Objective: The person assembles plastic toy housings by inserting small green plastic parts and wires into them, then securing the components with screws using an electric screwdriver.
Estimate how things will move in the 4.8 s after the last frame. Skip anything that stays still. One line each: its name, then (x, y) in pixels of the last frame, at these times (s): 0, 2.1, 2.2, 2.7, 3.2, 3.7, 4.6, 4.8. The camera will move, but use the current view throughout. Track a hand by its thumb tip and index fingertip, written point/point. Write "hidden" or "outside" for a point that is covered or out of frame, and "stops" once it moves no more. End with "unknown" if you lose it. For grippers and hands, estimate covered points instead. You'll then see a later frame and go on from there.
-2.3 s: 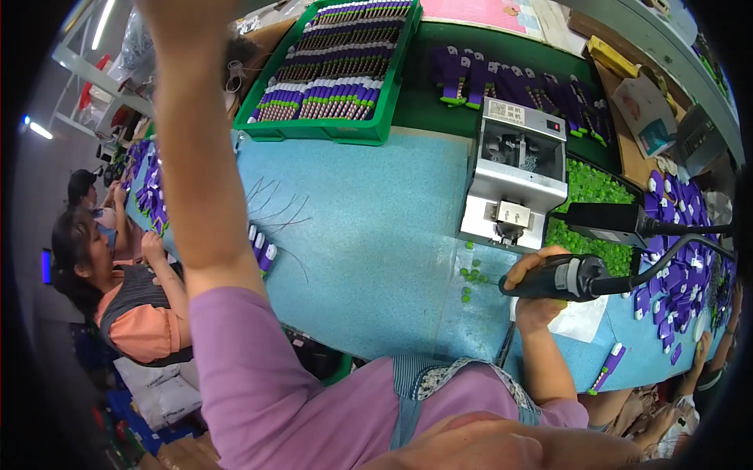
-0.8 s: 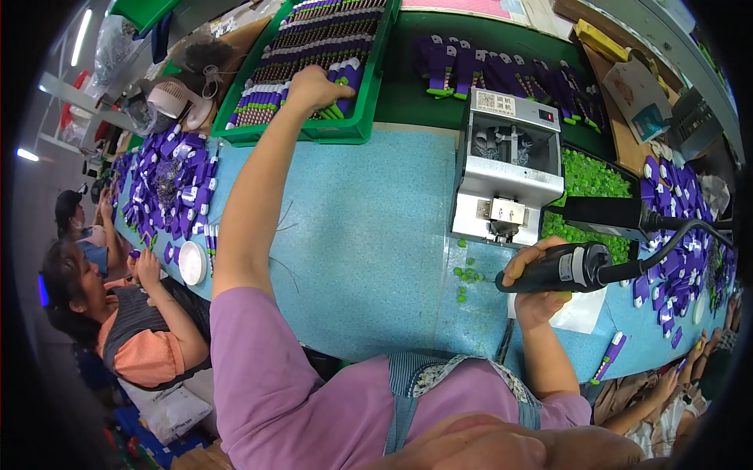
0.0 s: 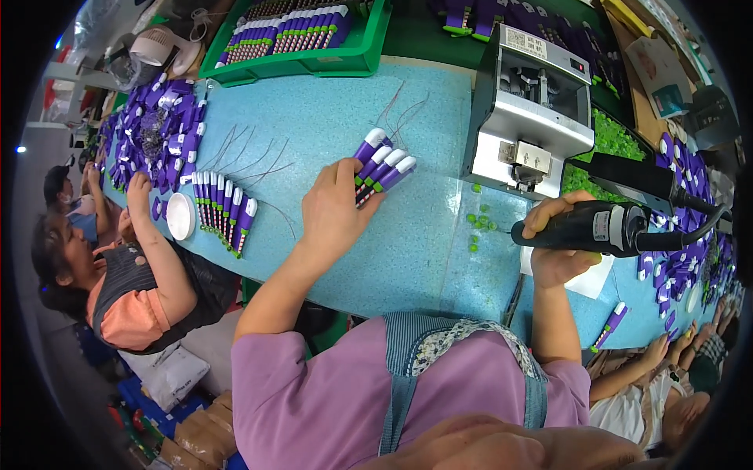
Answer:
black electric screwdriver: (579, 228) (603, 241) (605, 237) (610, 235) (602, 222) (590, 226) stops
bunch of purple toy housings: (376, 173) (472, 260) (473, 259) (476, 260) (480, 259) stops
left hand: (378, 197)/(358, 166) (488, 270)/(484, 237) (489, 267)/(484, 234) (491, 272)/(488, 239) (495, 270)/(491, 238) (499, 274)/(495, 240) stops
right hand: (598, 268)/(564, 190) (655, 318)/(593, 187) (660, 313)/(598, 182) (670, 305)/(602, 175) (665, 298)/(597, 166) (655, 290)/(576, 173) (667, 281)/(579, 156) (657, 290)/(575, 166)

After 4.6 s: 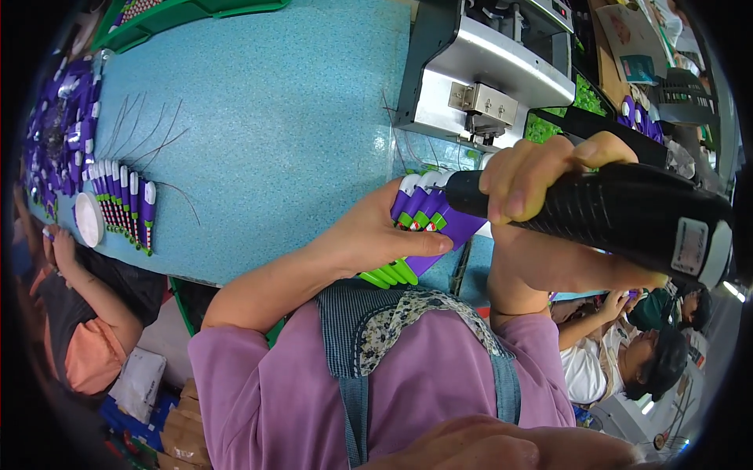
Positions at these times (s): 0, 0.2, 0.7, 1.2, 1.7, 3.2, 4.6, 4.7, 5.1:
black electric screwdriver: (598, 211) (594, 212) (594, 219) (608, 208) (567, 225) (619, 225) (608, 204) (625, 191) (623, 208)
bunch of purple toy housings: (424, 222) (425, 224) (424, 225) (432, 223) (422, 228) (406, 205) (404, 205) (407, 204) (401, 200)
left hand: (452, 245)/(440, 199) (454, 250)/(445, 200) (452, 250)/(444, 200) (456, 248)/(446, 200) (454, 256)/(448, 201) (434, 240)/(417, 197) (430, 238)/(421, 205) (433, 238)/(426, 208) (433, 231)/(433, 209)
right hand: (670, 292)/(590, 123) (658, 301)/(584, 135) (646, 321)/(583, 163) (667, 303)/(625, 142) (633, 307)/(550, 149) (662, 328)/(632, 146) (660, 301)/(591, 116) (668, 311)/(632, 117) (670, 302)/(620, 127)

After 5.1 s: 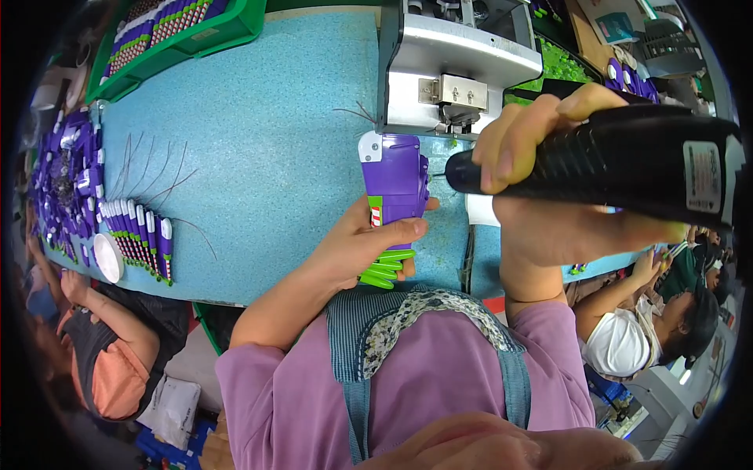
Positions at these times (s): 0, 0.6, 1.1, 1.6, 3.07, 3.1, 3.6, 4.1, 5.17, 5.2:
black electric screwdriver: (600, 162) (576, 145) (588, 150) (556, 154) (542, 162) stops
bunch of purple toy housings: hidden hidden hidden hidden outside outside outside outside (235, 41) (257, 76)
right hand: (677, 255)/(573, 77) (658, 218)/(508, 83) (675, 243)/(554, 68) (633, 231)/(493, 104) (581, 202)/(517, 125) stops

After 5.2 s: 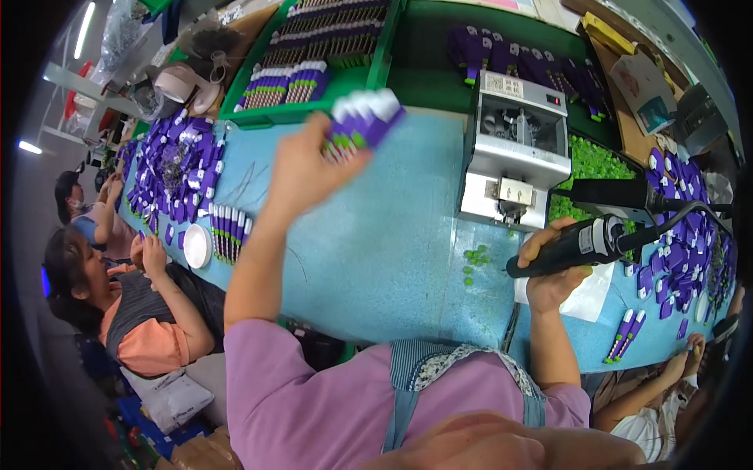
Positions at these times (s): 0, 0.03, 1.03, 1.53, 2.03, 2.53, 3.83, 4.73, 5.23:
black electric screwdriver: (569, 248) (569, 247) (591, 216) (565, 263) (586, 197) (555, 252) (553, 240) (526, 250) (602, 273)
bunch of purple toy housings: (356, 129) (369, 158) (456, 288) (466, 295) (469, 291) (472, 297) (475, 294) (474, 298) (465, 269)
left hand: (353, 139)/(322, 125) (369, 177)/(337, 159) (461, 295)/(459, 273) (474, 303)/(469, 280) (476, 297)/(473, 274) (479, 302)/(479, 277) (484, 301)/(481, 273) (483, 303)/(485, 277) (472, 283)/(467, 248)
right hand: (589, 275)/(551, 217) (590, 276)/(551, 217) (659, 273)/(574, 169) (625, 326)/(548, 212) (660, 268)/(576, 154) (617, 307)/(535, 209) (626, 289)/(536, 197) (594, 292)/(501, 219) (672, 350)/(618, 215)

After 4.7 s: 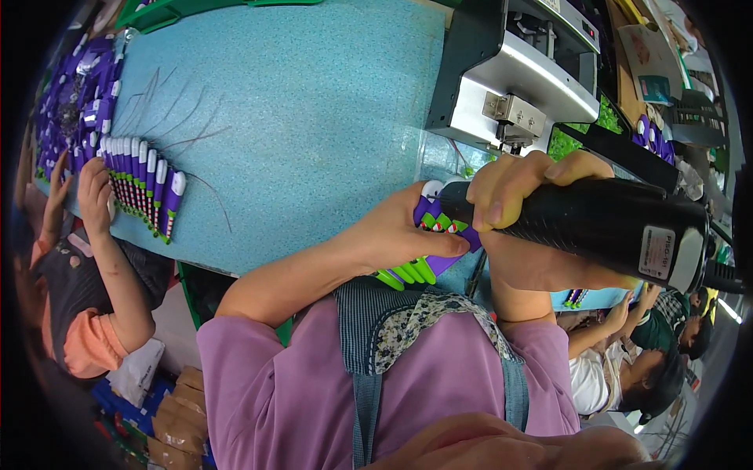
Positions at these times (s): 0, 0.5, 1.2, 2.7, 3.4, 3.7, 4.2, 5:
black electric screwdriver: (582, 220) (650, 272) (649, 222) (627, 210) (646, 182) (621, 200) (619, 188) (612, 196)
bunch of purple toy housings: (438, 228) (436, 196) (427, 202) (426, 207) (426, 200) (428, 198) (430, 200) (423, 195)
left hand: (470, 249)/(469, 213) (460, 223)/(444, 171) (455, 230)/(433, 200) (451, 234)/(439, 200) (454, 228)/(454, 203) (456, 225)/(453, 199) (457, 225)/(452, 197) (450, 224)/(443, 200)
right hand: (642, 292)/(559, 168) (680, 361)/(696, 231) (677, 313)/(661, 166) (661, 303)/(604, 149) (682, 282)/(650, 121) (668, 275)/(597, 128) (665, 272)/(599, 132) (656, 273)/(566, 137)

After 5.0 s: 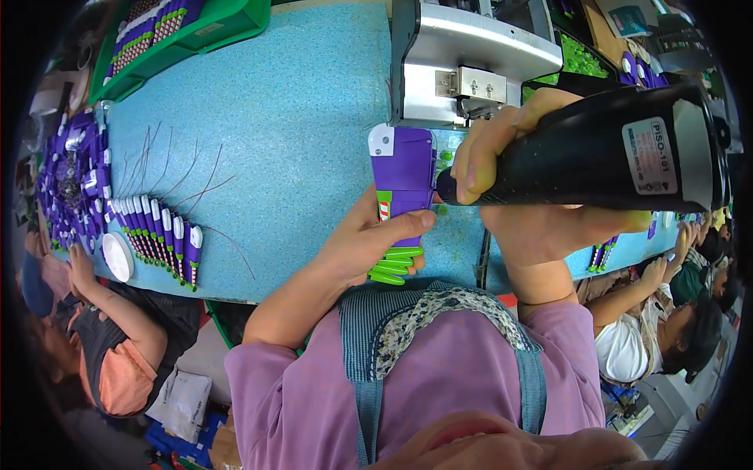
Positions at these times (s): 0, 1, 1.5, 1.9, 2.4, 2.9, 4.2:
black electric screwdriver: (586, 156) (584, 173) (562, 183) (595, 178) (600, 191) (687, 89) (592, 189)
bunch of purple toy housings: (402, 195) (32, 244) hidden hidden hidden hidden hidden
bunch of purple toy housings: (175, 18) (175, 18) (175, 18) (175, 18) (175, 18) (175, 18) (194, 7)
left hand: (433, 219)/(426, 195) (84, 253)/(102, 163) unknown
right hand: (660, 239)/(517, 102) (622, 224)/(553, 126) (584, 227)/(535, 142) (624, 228)/(560, 132) (637, 247)/(576, 140) (728, 203)/outside (640, 230)/(587, 148)

